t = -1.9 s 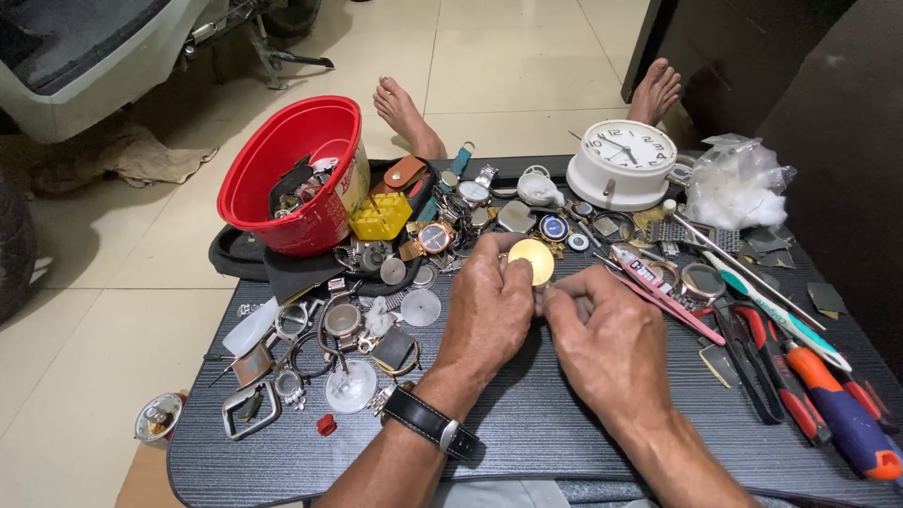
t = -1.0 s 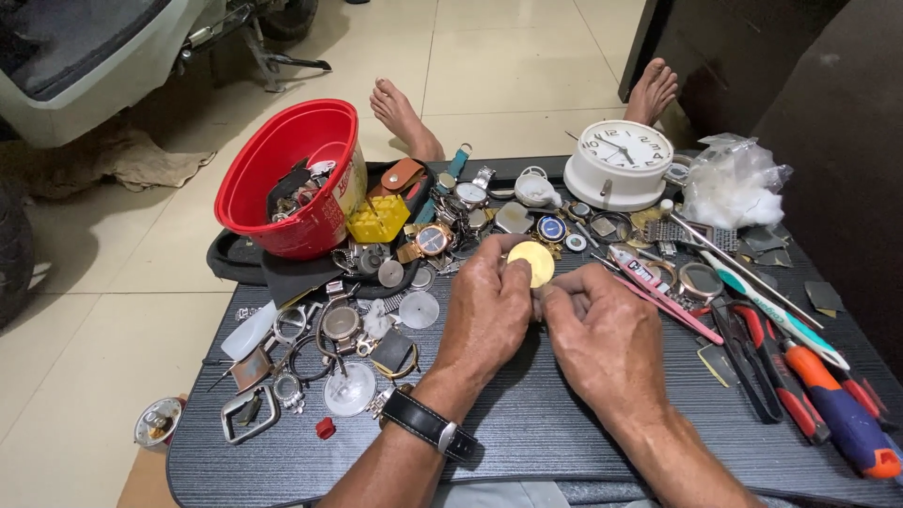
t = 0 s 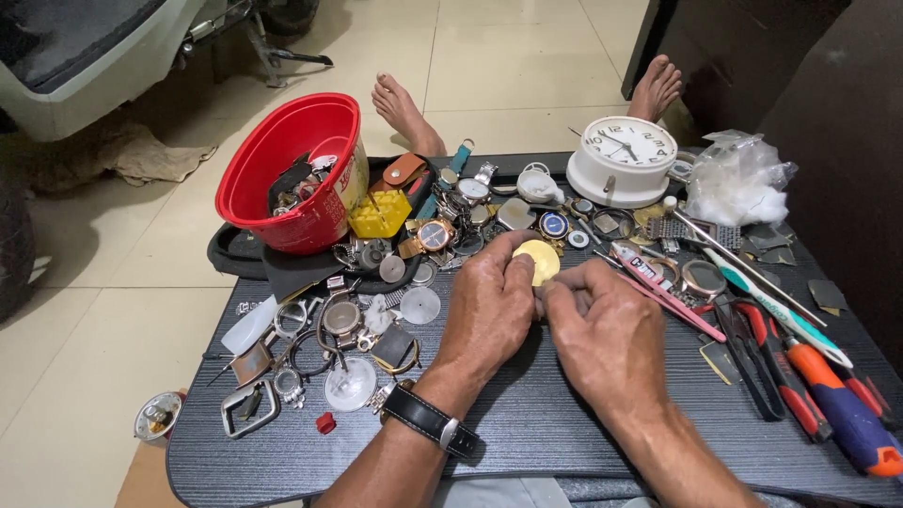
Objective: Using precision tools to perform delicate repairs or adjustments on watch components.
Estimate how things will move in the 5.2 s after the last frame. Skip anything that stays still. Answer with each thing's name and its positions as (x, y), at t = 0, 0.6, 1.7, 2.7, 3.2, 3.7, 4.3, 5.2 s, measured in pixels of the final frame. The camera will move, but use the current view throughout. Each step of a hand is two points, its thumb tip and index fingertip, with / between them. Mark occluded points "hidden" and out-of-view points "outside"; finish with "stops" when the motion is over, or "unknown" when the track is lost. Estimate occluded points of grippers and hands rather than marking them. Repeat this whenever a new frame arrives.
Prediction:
left hand: (521, 261)/(539, 239) (520, 258)/(540, 239) (506, 255)/(514, 246) (510, 261)/(526, 247) (518, 262)/(536, 249) stops

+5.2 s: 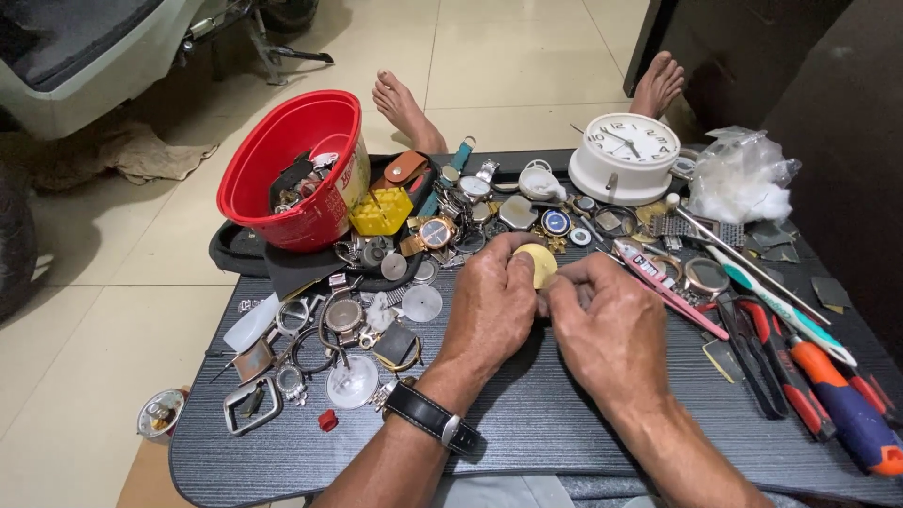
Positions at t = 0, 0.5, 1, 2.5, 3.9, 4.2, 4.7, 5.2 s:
left hand: (518, 260)/(541, 245) (517, 262)/(541, 251) (516, 259)/(539, 247) (521, 265)/(544, 250) (519, 286)/(548, 243) (518, 286)/(546, 244) (520, 277)/(540, 241) (513, 274)/(536, 240)

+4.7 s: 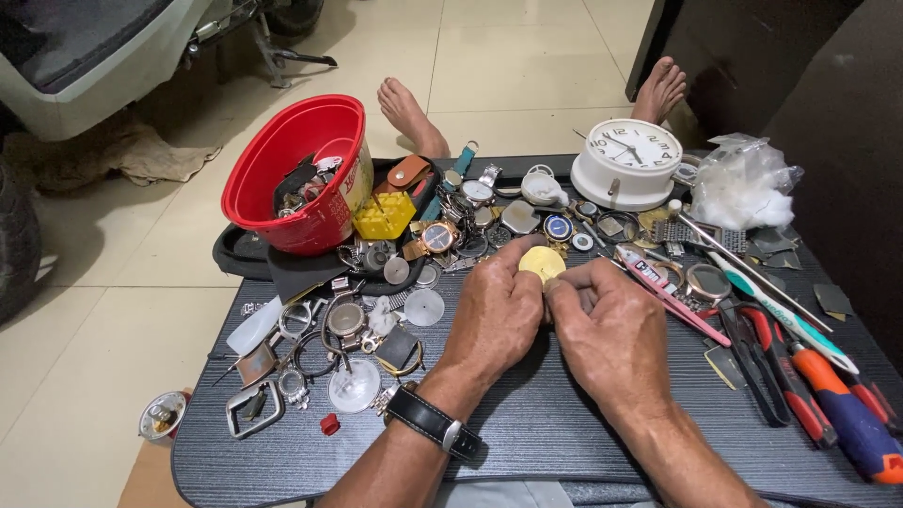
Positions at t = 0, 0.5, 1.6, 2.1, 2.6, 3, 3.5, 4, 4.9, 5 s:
round gold watch dial: (542, 267) (536, 265) (554, 283) (538, 265) stops
left hand: (523, 280)/(543, 244) (516, 277)/(539, 243) (543, 275)/(547, 259) (520, 262)/(521, 251) (527, 263)/(539, 249) stops
right hand: (560, 293)/(560, 297) (570, 288)/(563, 292) (580, 273)/(588, 263) (566, 289)/(562, 290) (564, 293)/(562, 304) (563, 295)/(562, 304) (561, 297)/(555, 300) (561, 296)/(556, 305) (571, 290)/(561, 298) (564, 299)/(565, 310)

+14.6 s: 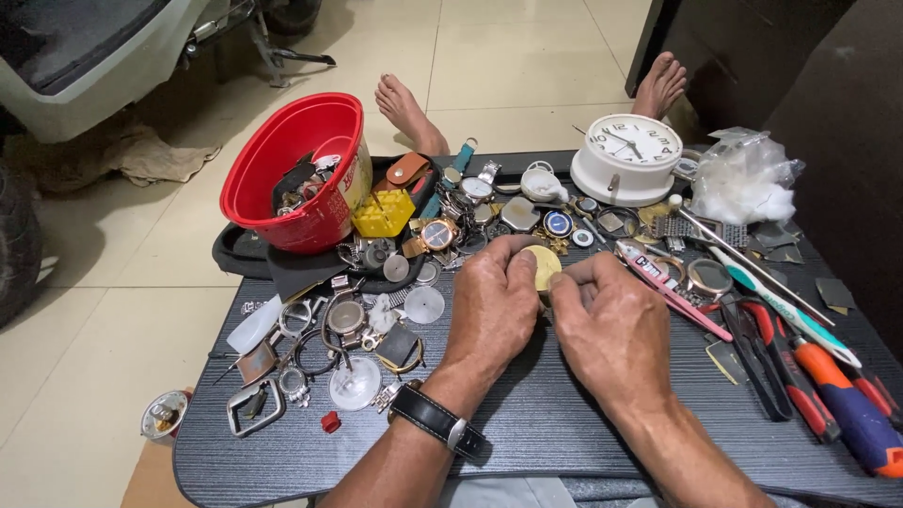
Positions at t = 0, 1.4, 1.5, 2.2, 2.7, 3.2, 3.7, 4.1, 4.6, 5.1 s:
left hand: (522, 257)/(540, 246) (522, 260)/(542, 249) (521, 259)/(539, 248) (522, 259)/(531, 249) (521, 257)/(530, 247) (518, 258)/(529, 248) (521, 260)/(532, 251) (514, 257)/(519, 250) (525, 260)/(533, 252) (522, 259)/(529, 246)
right hand: (566, 285)/(560, 292) (567, 285)/(558, 291) (562, 295)/(556, 302) (565, 286)/(558, 291) (566, 290)/(559, 296) (566, 292)/(556, 298) (565, 293)/(558, 300) (560, 289)/(554, 295) (571, 273)/(576, 265) (564, 289)/(563, 289)

